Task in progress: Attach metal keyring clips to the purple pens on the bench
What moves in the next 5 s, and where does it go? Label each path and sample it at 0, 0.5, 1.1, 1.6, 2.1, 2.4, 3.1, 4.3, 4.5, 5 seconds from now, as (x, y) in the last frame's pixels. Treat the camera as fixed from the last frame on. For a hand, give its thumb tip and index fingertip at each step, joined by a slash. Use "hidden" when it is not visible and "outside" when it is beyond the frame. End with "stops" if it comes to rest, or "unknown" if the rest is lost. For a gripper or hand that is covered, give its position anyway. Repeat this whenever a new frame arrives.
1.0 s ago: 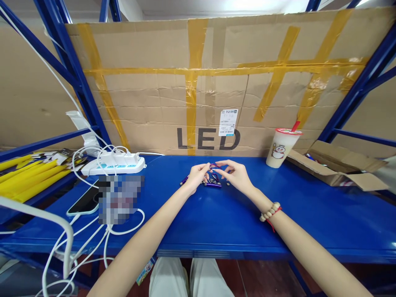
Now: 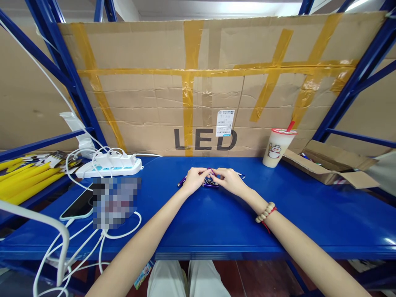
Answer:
purple pen: (241, 176) (241, 176) (241, 176) (241, 176) (241, 176) (241, 176) (222, 174) (222, 174) (224, 166) (213, 166)
left hand: (211, 169)/(214, 174) (210, 169)/(213, 174) (208, 168)/(209, 175) (208, 171)/(208, 179) (210, 169)/(212, 176) (212, 171)/(214, 169) (204, 177)/(206, 175) (202, 172)/(204, 172) (203, 171)/(205, 170) (208, 166)/(210, 169)
right hand: (211, 176)/(210, 177) (211, 175)/(207, 165) (211, 176)/(206, 166) (212, 178)/(211, 179) (212, 174)/(209, 172) (215, 169)/(208, 166) (224, 170)/(223, 169) (227, 175)/(226, 175) (228, 168)/(227, 167) (215, 164)/(209, 165)

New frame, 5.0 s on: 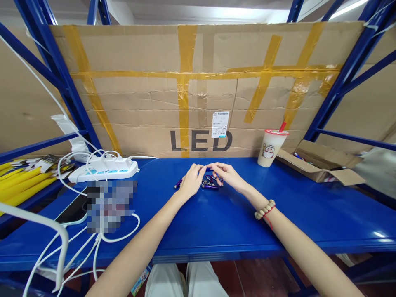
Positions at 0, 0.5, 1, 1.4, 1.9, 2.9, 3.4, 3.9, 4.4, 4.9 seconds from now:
left hand: (205, 168)/(206, 170) (211, 172)/(210, 166) (207, 170)/(209, 169) (206, 168)/(206, 172) (201, 167)/(201, 175) (204, 170)/(205, 177) (201, 165)/(201, 177) (201, 163)/(204, 167) (197, 176)/(207, 173) (192, 176)/(203, 176)
right hand: (211, 165)/(205, 166) (215, 162)/(205, 160) (209, 174)/(206, 164) (210, 168)/(210, 177) (205, 175)/(203, 168) (207, 177)/(211, 182) (208, 172)/(200, 169) (211, 170)/(203, 160) (215, 167)/(208, 158) (214, 170)/(207, 164)

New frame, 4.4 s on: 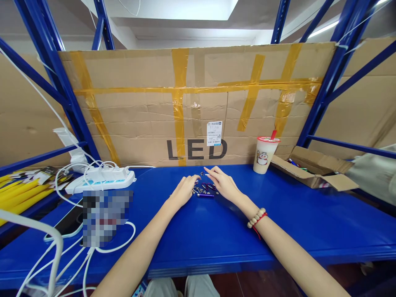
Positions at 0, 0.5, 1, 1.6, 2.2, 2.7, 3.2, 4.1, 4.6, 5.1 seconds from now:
purple pen: (205, 174) (205, 177) (200, 182) (200, 181) (202, 183) (202, 181) (200, 179) (198, 180) (200, 182) (200, 186)
left hand: (192, 184)/(202, 181) (187, 185)/(198, 184) (196, 185)/(199, 182) (200, 176)/(202, 177) (199, 177)/(199, 189) (201, 176)/(203, 187) (200, 174)/(203, 174) (195, 178)/(198, 174) (195, 178)/(197, 189) (198, 179)/(198, 183)
right hand: (209, 175)/(202, 167) (208, 178)/(202, 173) (204, 183)/(198, 182) (204, 181)/(199, 180) (202, 186)/(200, 182) (202, 185)/(200, 180) (202, 182)/(197, 173) (202, 182)/(198, 177) (200, 185)/(196, 179) (200, 187)/(199, 189)

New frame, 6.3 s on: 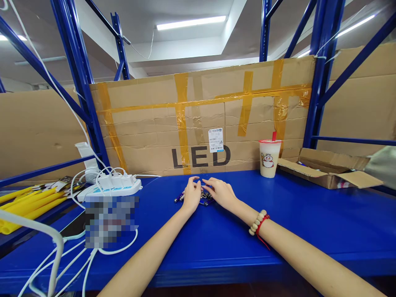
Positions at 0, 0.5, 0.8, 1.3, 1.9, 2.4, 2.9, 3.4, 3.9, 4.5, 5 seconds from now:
purple pen: (204, 183) (205, 184) (205, 188) (205, 188) (208, 183) (205, 177) (207, 174) (217, 189) hidden hidden hidden
purple pen: hidden hidden hidden hidden hidden hidden hidden (202, 203) (199, 201) (187, 181) (196, 184)
metal keyring clip: hidden hidden hidden hidden hidden hidden hidden hidden hidden (208, 191) (202, 196)
left hand: (200, 181)/(200, 178) (200, 182)/(206, 186) (201, 185)/(207, 190) (201, 185)/(206, 192) (205, 182)/(210, 187) (209, 180)/(208, 178) (214, 186)/(212, 185) (205, 191)/(205, 188) (206, 200)/(206, 193) (193, 180)/(193, 182) (198, 186)/(198, 185)
right hand: (205, 186)/(201, 181) (204, 188)/(202, 183) (204, 192)/(206, 193) (204, 192)/(205, 192) (207, 184)/(207, 188) (207, 180)/(202, 180) (208, 177)/(202, 174) (220, 185)/(219, 189) (213, 184)/(211, 186) (209, 192)/(209, 193) (203, 199)/(200, 199)

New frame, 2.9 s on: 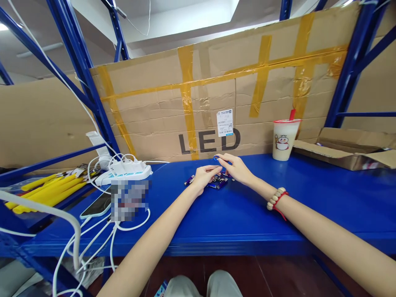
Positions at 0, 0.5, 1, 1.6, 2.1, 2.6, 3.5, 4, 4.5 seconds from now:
purple pen: (217, 157) (228, 172) hidden hidden hidden hidden hidden hidden hidden
purple pen: hidden (212, 186) (210, 184) (197, 165) (206, 168) (206, 168) (210, 167) (211, 167) (205, 167)
metal keyring clip: hidden hidden hidden (219, 174) (212, 179) (213, 179) (214, 166) (214, 166) hidden
left hand: (225, 168)/(223, 168) (216, 174)/(215, 171) (217, 182)/(217, 176) (203, 163)/(203, 165) (208, 169)/(208, 169) (209, 170)/(208, 170) (211, 170)/(213, 168) (211, 169)/(212, 168) (206, 167)/(207, 166)
right hand: (219, 160)/(212, 158) (231, 169)/(230, 173) (224, 168)/(222, 170) (219, 175)/(219, 177) (214, 182)/(211, 182) (214, 181)/(214, 181) (215, 166)/(215, 166) (216, 169)/(214, 166) (211, 183)/(208, 182)

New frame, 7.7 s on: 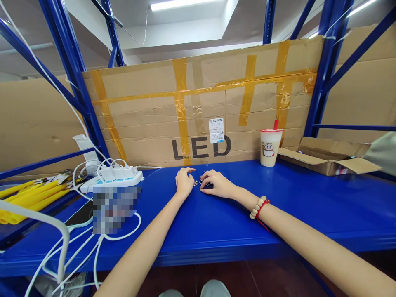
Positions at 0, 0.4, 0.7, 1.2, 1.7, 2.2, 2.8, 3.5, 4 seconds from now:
purple pen: hidden hidden (181, 185) (196, 177) (192, 169) (200, 169) (201, 175) (200, 171) (200, 171)
left hand: (188, 176)/(195, 170) (196, 182)/(205, 178) (198, 181)/(206, 186) (197, 178)/(198, 179) (195, 171)/(196, 165) (202, 174)/(206, 167) (196, 181)/(204, 181) (202, 176)/(204, 169) (201, 176)/(205, 170)
right hand: (202, 190)/(202, 191) (204, 189)/(203, 189) (205, 189)/(203, 189) (204, 189)/(202, 189) (203, 185)/(203, 186) (205, 171)/(203, 171) stops

